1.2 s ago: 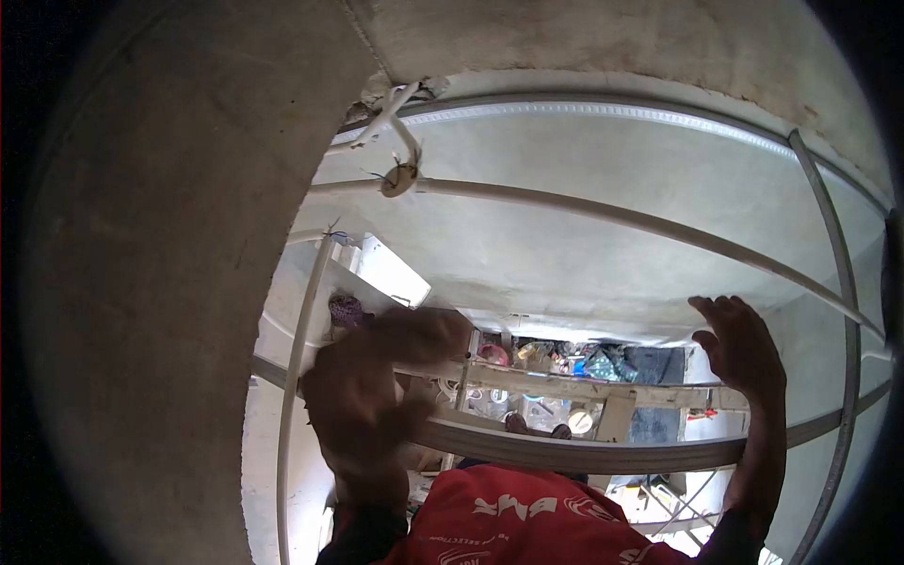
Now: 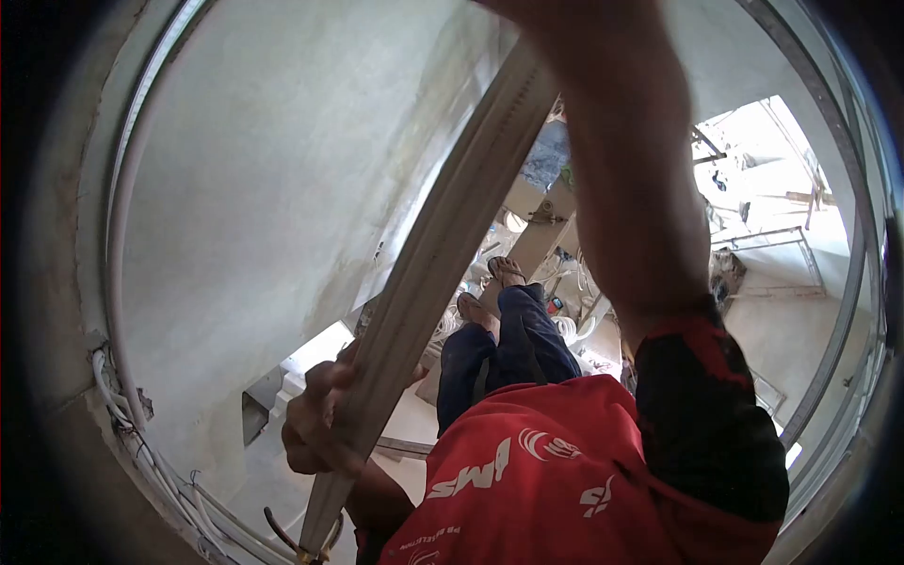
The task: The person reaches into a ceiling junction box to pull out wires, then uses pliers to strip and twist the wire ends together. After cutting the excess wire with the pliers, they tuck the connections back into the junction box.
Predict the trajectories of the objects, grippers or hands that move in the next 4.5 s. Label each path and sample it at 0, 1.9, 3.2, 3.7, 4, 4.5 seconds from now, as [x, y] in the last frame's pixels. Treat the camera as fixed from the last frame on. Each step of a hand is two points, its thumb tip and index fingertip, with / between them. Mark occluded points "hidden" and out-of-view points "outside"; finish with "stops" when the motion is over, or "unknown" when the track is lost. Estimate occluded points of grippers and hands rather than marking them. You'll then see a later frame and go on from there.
metal combination pliers: hidden hidden [248, 53] [284, 45] outside hidden

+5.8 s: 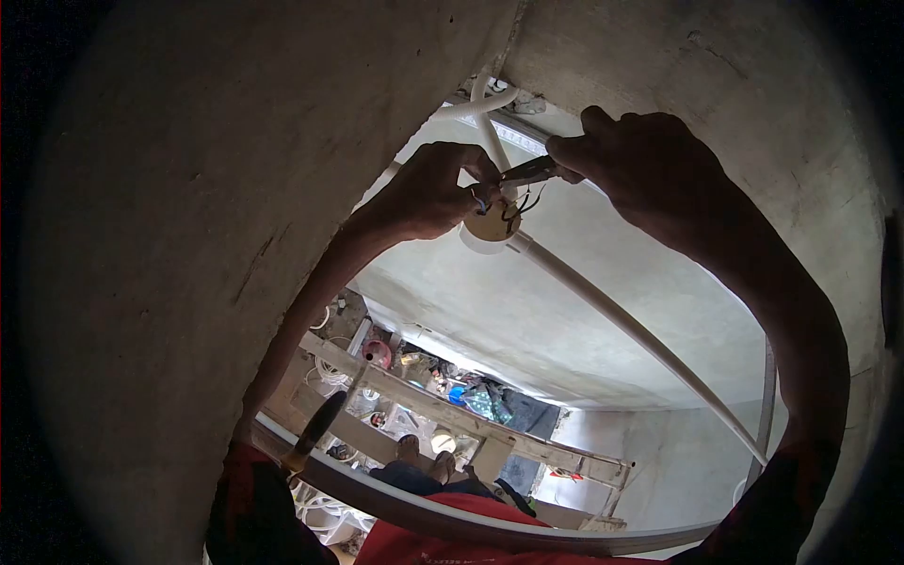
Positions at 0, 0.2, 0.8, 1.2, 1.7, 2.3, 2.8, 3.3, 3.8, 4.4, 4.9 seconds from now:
metal combination pliers: [542, 168] [541, 168] [569, 174] [559, 163] [552, 162] [579, 182] [569, 166] [561, 172] [569, 197] [568, 173] [561, 173]
bunch of short electrical wires: [484, 195] [485, 194] [492, 198] [495, 196] [494, 198] [500, 197] stops
right hand: [594, 167]/[579, 155] [591, 159]/[577, 144] [610, 191]/[606, 177] [588, 150]/[590, 118] [571, 145]/[587, 115] [615, 200]/[613, 186] [604, 153]/[608, 126] [588, 165]/[607, 143] [596, 218]/[615, 223] [607, 165]/[603, 144] [592, 162]/[606, 139]

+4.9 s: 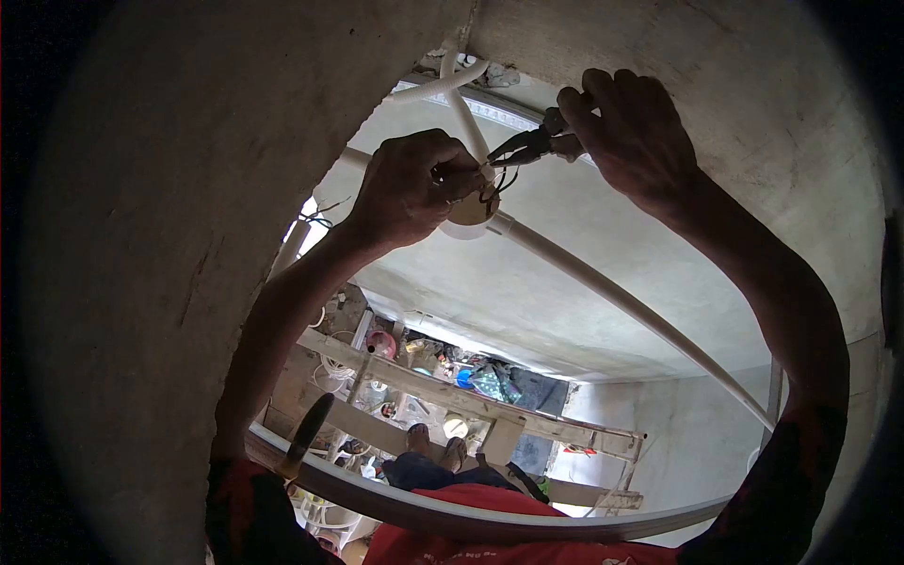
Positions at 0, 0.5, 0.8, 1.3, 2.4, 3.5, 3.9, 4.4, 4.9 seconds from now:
metal combination pliers: [537, 143] [550, 172] [566, 141] [544, 148] [550, 175] [534, 143] [536, 141] [553, 159] [551, 154]
right hand: [570, 127]/[582, 100] [582, 201]/[599, 204] [599, 168]/[598, 154] [577, 138]/[587, 114] [577, 204]/[588, 191] [577, 128]/[583, 102] [573, 122]/[583, 97] [588, 160]/[590, 141] [595, 152]/[596, 139]

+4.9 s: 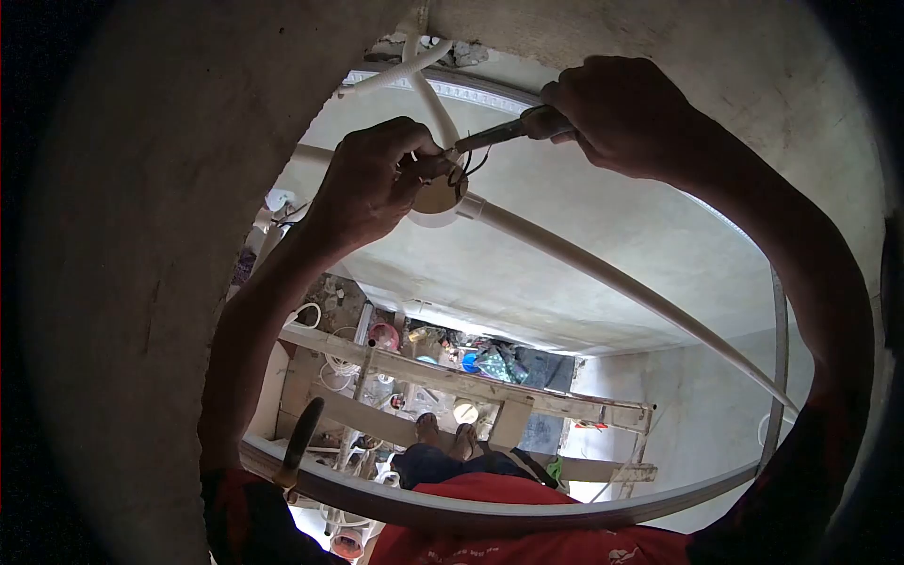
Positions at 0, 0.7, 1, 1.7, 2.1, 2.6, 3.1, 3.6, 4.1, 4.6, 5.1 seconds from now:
metal combination pliers: [520, 127] [508, 112] [509, 110] [486, 102] [509, 121] [522, 135] [580, 120] [707, 289] [567, 115] [477, 107] [475, 106]
left hand: [439, 158]/[428, 158] [443, 152]/[435, 151] [445, 153]/[435, 154] [452, 161]/[442, 155] [449, 176]/[439, 167] [421, 158]/[434, 152] [427, 151]/[429, 149] [425, 157]/[429, 152] [428, 159]/[428, 153] [416, 162]/[422, 162] [424, 158]/[424, 155]
right hand: [567, 121]/[567, 106] [550, 94]/[543, 52] [554, 87]/[547, 57] [516, 56]/[535, 40] [575, 138]/[592, 119] [578, 129]/[592, 119] [634, 129]/[625, 106] [705, 274]/[703, 241] [619, 101]/[605, 63] [516, 87]/[497, 44] [502, 80]/[489, 36]

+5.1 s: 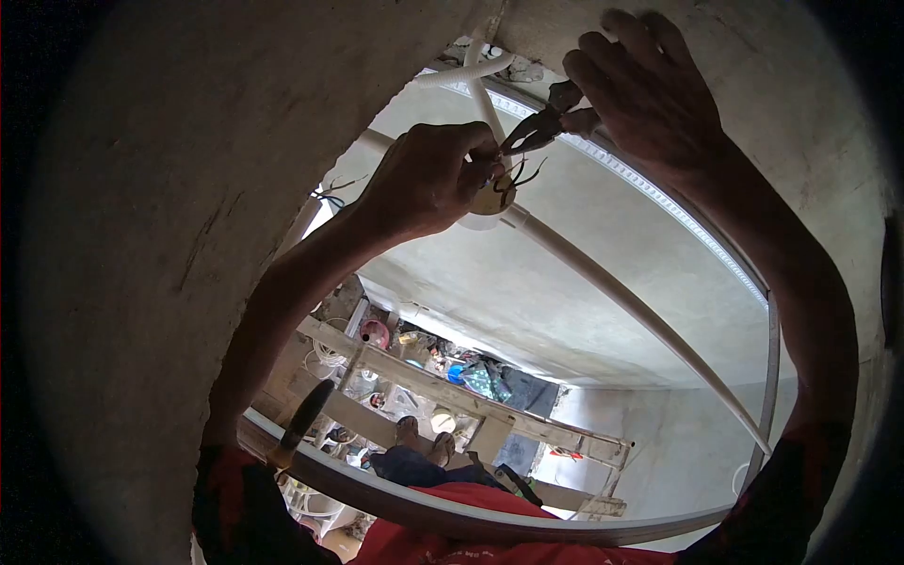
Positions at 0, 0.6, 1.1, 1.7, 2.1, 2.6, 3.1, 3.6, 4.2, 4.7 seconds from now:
metal combination pliers: [548, 123] [570, 173] [608, 157] [561, 440] [607, 426] [615, 422] [611, 427] [602, 436] [594, 445] [592, 446]
bunch of thin blue and dark wires: hidden hidden hidden hidden hidden [348, 221] [333, 193] stops
left hand: [485, 160]/[485, 158] [500, 165]/[485, 161] [505, 160]/[493, 156] [490, 156]/[490, 143] [483, 181]/[507, 161] [459, 158]/[492, 151] [322, 160]/[339, 154] [317, 154]/[333, 153] [322, 165]/[342, 144] [317, 166]/[335, 150]
right hand: [575, 105]/[577, 62] [604, 205]/[617, 209] [637, 181]/[643, 170] [566, 448]/[571, 422] [613, 435]/[619, 416] [617, 433]/[623, 415] [619, 435]/[622, 420] [615, 443]/[618, 425] [607, 453]/[610, 431] [609, 454]/[608, 432]

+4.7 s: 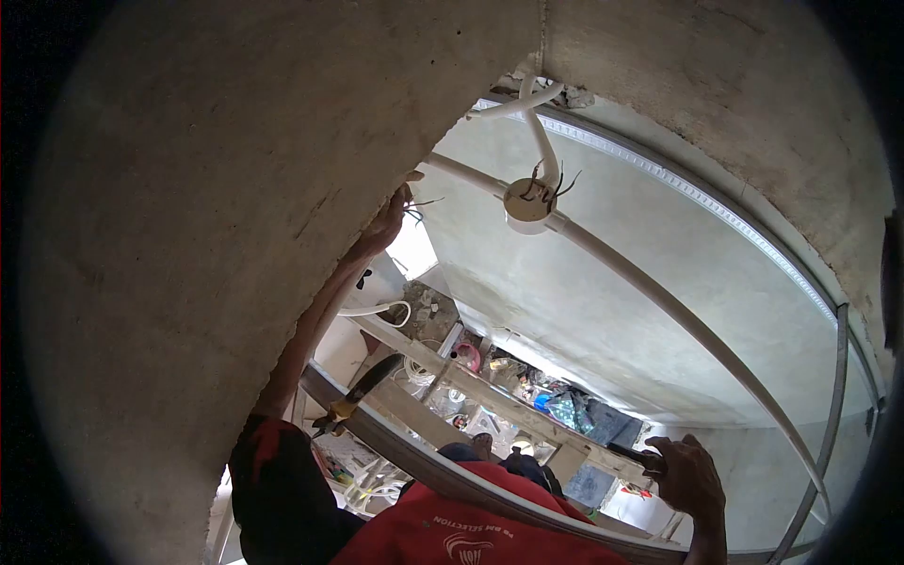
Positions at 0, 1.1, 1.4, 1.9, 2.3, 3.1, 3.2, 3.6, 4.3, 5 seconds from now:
metal combination pliers: [636, 456] [628, 463] [625, 467] [623, 470] [621, 472] [620, 473] [620, 474] [618, 475] [614, 479] [611, 488]
bunch of thin blue and dark wires: [415, 206] [403, 250] [388, 283] [380, 321] [369, 330] [357, 333] [351, 328] [350, 332] [359, 335] [359, 335]
left hand: [402, 186]/[416, 174] [400, 246]/[391, 247] [380, 276]/[379, 276] [370, 319]/[367, 317] [361, 331]/[359, 328] [342, 331]/[359, 322] [336, 333]/[355, 320] [338, 337]/[352, 310] [475, 451]/[485, 419] [544, 196]/[531, 195]
right hand: [650, 467]/[653, 444] [641, 471]/[645, 449] [638, 478]/[639, 452] [638, 481]/[637, 454] [638, 480]/[636, 456] [637, 484]/[638, 457] [635, 484]/[636, 458] [636, 486]/[636, 461] [636, 490]/[635, 461] [626, 497]/[622, 469]

